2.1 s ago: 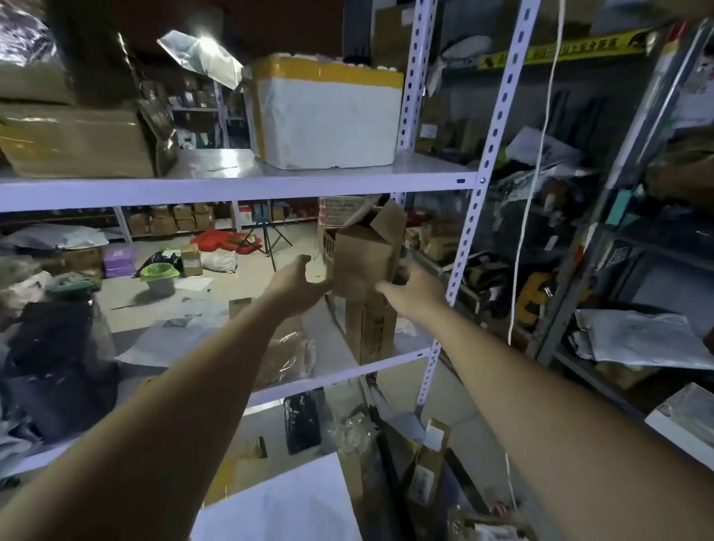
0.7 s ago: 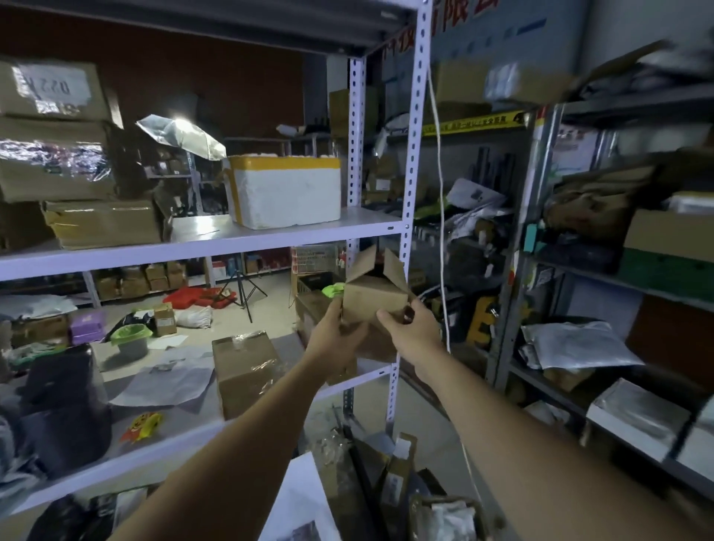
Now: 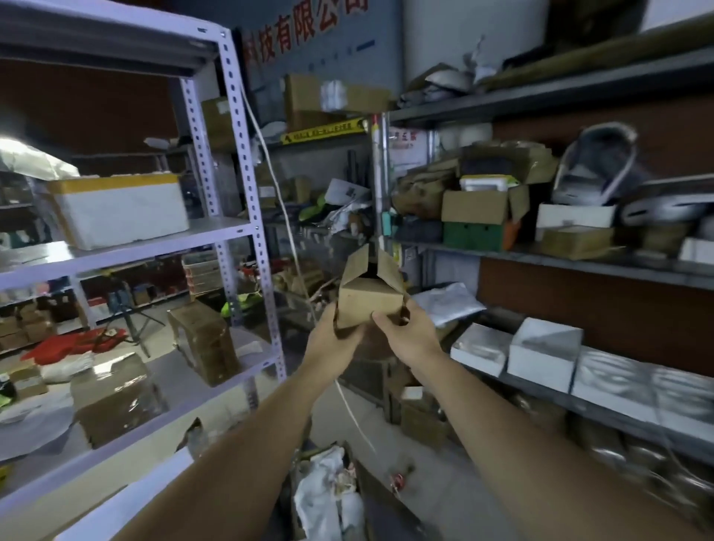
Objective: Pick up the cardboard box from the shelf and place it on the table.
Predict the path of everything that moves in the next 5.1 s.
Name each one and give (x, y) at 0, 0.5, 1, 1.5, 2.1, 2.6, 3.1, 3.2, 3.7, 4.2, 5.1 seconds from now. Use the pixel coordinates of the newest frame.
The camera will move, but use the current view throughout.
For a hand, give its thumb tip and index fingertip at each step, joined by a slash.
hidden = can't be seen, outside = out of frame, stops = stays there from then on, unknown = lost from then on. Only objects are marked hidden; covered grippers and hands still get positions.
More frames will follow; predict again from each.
small cardboard box: (370, 301) (528, 331) outside hidden hidden hidden hidden hidden hidden hidden hidden
left hand: (366, 324)/(351, 303) (512, 353)/(493, 325) outside unknown
right hand: (376, 311)/(392, 294) (534, 349)/(555, 327) outside unknown

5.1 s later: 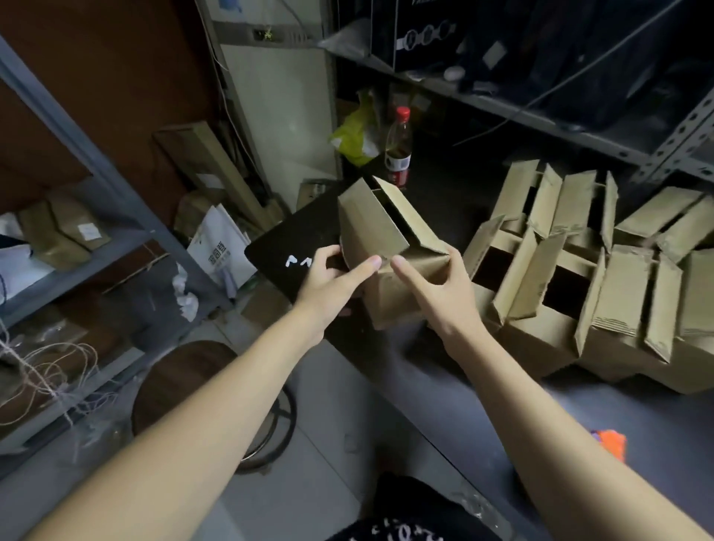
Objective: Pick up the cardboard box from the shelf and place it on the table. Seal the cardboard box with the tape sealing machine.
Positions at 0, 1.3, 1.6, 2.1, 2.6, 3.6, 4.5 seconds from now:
small cardboard box: (387, 251) (373, 308) (397, 321) (411, 325) (410, 326) (343, 306) (343, 306)
orange and blue tape dispenser: (608, 445) (608, 445) (608, 445) (574, 451) (535, 409) (439, 304) (408, 306)
left hand: (378, 258)/(349, 247) (371, 277)/(373, 255) (382, 297)/(390, 267) (391, 303)/(392, 277) (392, 304)/(393, 276) (423, 235)/(436, 253) (408, 247)/(414, 253)
right hand: (394, 260)/(429, 238) (374, 369)/(447, 331) (435, 388)/(469, 356) (525, 444)/(536, 466) (505, 415)/(513, 440) (408, 337)/(441, 332) (375, 321)/(412, 317)

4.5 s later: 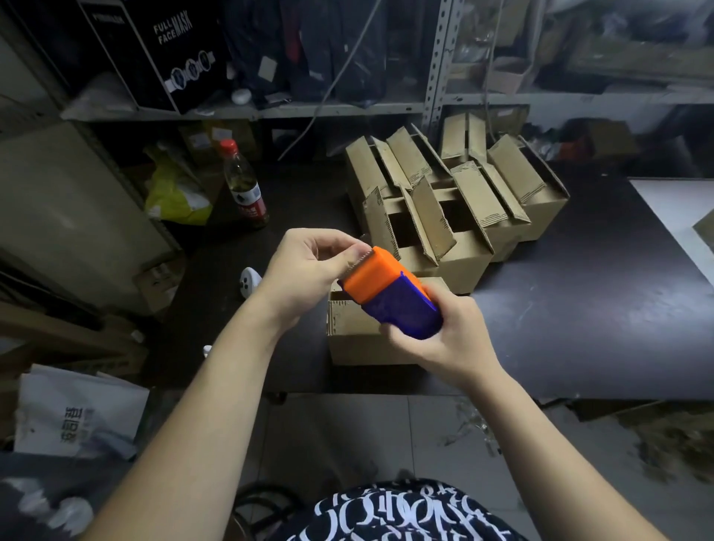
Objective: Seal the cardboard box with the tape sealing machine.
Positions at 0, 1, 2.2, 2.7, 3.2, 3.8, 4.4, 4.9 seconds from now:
small cardboard box: (366, 331) (366, 331) (382, 323) (382, 323) (382, 323) (398, 328) (400, 316) (402, 319)
orange and blue tape dispenser: (392, 294) (416, 299) (404, 276) (401, 281) (401, 281) (411, 286) (494, 299) (502, 316)
left hand: (362, 244)/(368, 247) (320, 222)/(326, 222) (346, 322)/(321, 287) (315, 303)/(319, 304) (312, 324)/(303, 310) (342, 284)/(336, 279) (345, 279)/(338, 275) (380, 282)/(340, 273)
right hand: (381, 326)/(402, 300) (419, 340)/(433, 305) (399, 289)/(414, 259) (395, 297)/(408, 262) (396, 296)/(407, 261) (407, 294)/(405, 273) (486, 307)/(479, 286) (495, 331)/(489, 305)

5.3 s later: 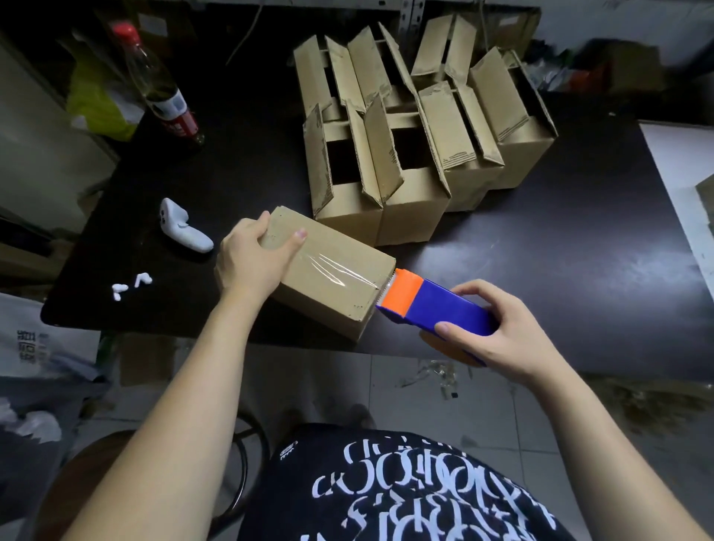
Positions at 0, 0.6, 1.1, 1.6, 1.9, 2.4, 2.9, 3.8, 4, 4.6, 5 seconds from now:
small cardboard box: (327, 272) (328, 274) (317, 272) (313, 285) (317, 298) (355, 307) (390, 322) stops
orange and blue tape dispenser: (435, 309) (423, 319) (420, 332) (438, 294) (434, 309) (450, 358) (475, 323) (465, 338) (474, 353) (461, 351) (460, 343)
left hand: (301, 226)/(261, 209) (302, 226)/(263, 209) (290, 230)/(257, 226) (275, 271)/(250, 268) (292, 293)/(255, 306) (342, 309)/(309, 330) (401, 258)/(403, 270) (435, 266)/(436, 269) (382, 220)/(386, 222) (372, 229)/(372, 225) (386, 229)/(384, 227)
right hand: (435, 331)/(447, 302) (420, 336)/(451, 343) (420, 324)/(455, 348) (430, 299)/(423, 306) (444, 302)/(429, 307) (494, 349)/(446, 349) (457, 351)/(480, 350) (441, 365)/(492, 372) (455, 372)/(490, 381) (444, 374)/(461, 362) (444, 366)/(460, 353)

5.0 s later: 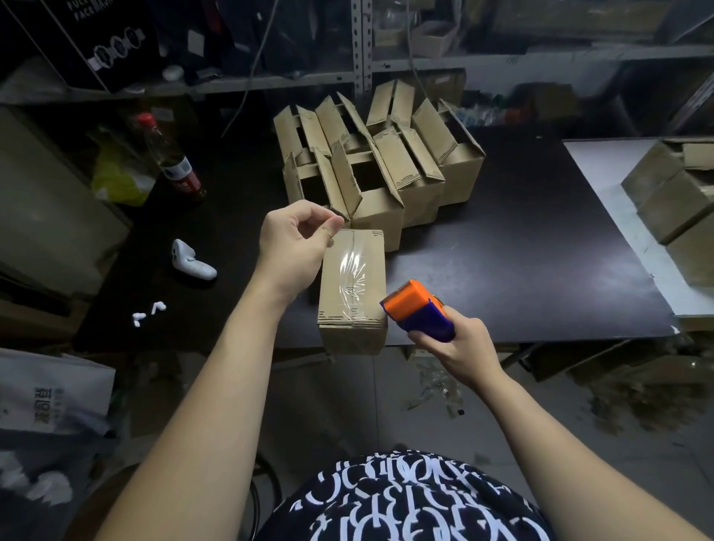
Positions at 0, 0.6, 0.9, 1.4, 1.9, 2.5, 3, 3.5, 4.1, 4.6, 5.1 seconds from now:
orange and blue tape dispenser: (418, 311) (456, 288) (435, 289) stops
strip of clear tape: (364, 257) (404, 252) (391, 256) (342, 283) (353, 314) (350, 322) stops
left hand: (339, 219)/(339, 218) (398, 241)/(398, 241) (379, 247)/(378, 243) (333, 263)/(338, 262) (315, 297)/(320, 295) (315, 311)/(320, 309) (313, 307)/(315, 309) (322, 315)/(317, 313) (313, 314)/(318, 313) (315, 330)/(327, 316) (322, 325)/(326, 320)
right hand: (410, 334)/(423, 324) (450, 283)/(457, 320) (426, 305)/(441, 301) (357, 287)/(334, 292) (385, 304)/(385, 310) (380, 308)/(386, 316) (379, 308)/(385, 315) (382, 311)/(383, 319) (390, 321)/(388, 319) (391, 334)/(382, 315) (390, 331)/(382, 321)

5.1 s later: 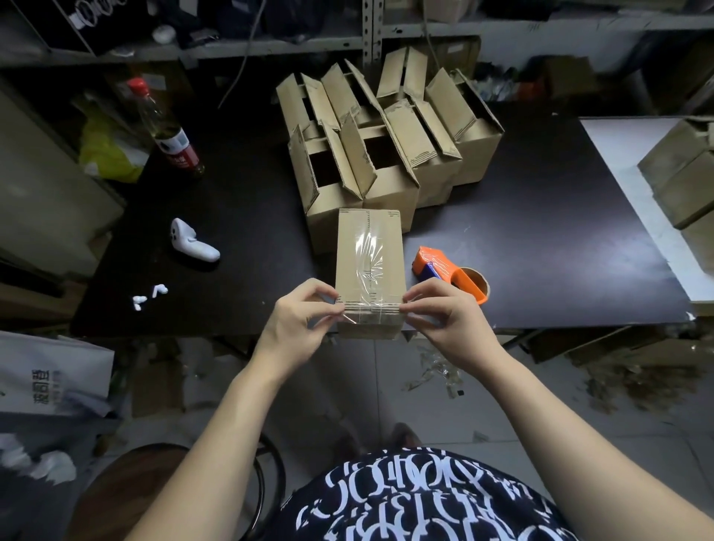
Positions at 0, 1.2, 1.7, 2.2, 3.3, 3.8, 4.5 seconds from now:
small cardboard box: (370, 271) (374, 267) (377, 269) (390, 269) (389, 263) (415, 279) (415, 279)
orange and blue tape dispenser: (448, 274) (448, 274) (448, 274) (448, 274) (456, 274) (467, 236) (435, 253)
strip of clear tape: (370, 311) (376, 305) (413, 298) (422, 292) (401, 210) (404, 205) hidden
left hand: (337, 312)/(341, 306) (352, 312)/(354, 295) (381, 332)/(389, 304) (362, 241)/(355, 238) (386, 281)/(345, 291) (392, 214)/(390, 212) (415, 196)/(416, 200)
right hand: (408, 318)/(400, 307) (402, 312)/(401, 299) (446, 298)/(442, 296) (419, 309)/(432, 295) (453, 297)/(468, 293) (447, 263)/(468, 268) (417, 293)/(455, 283)

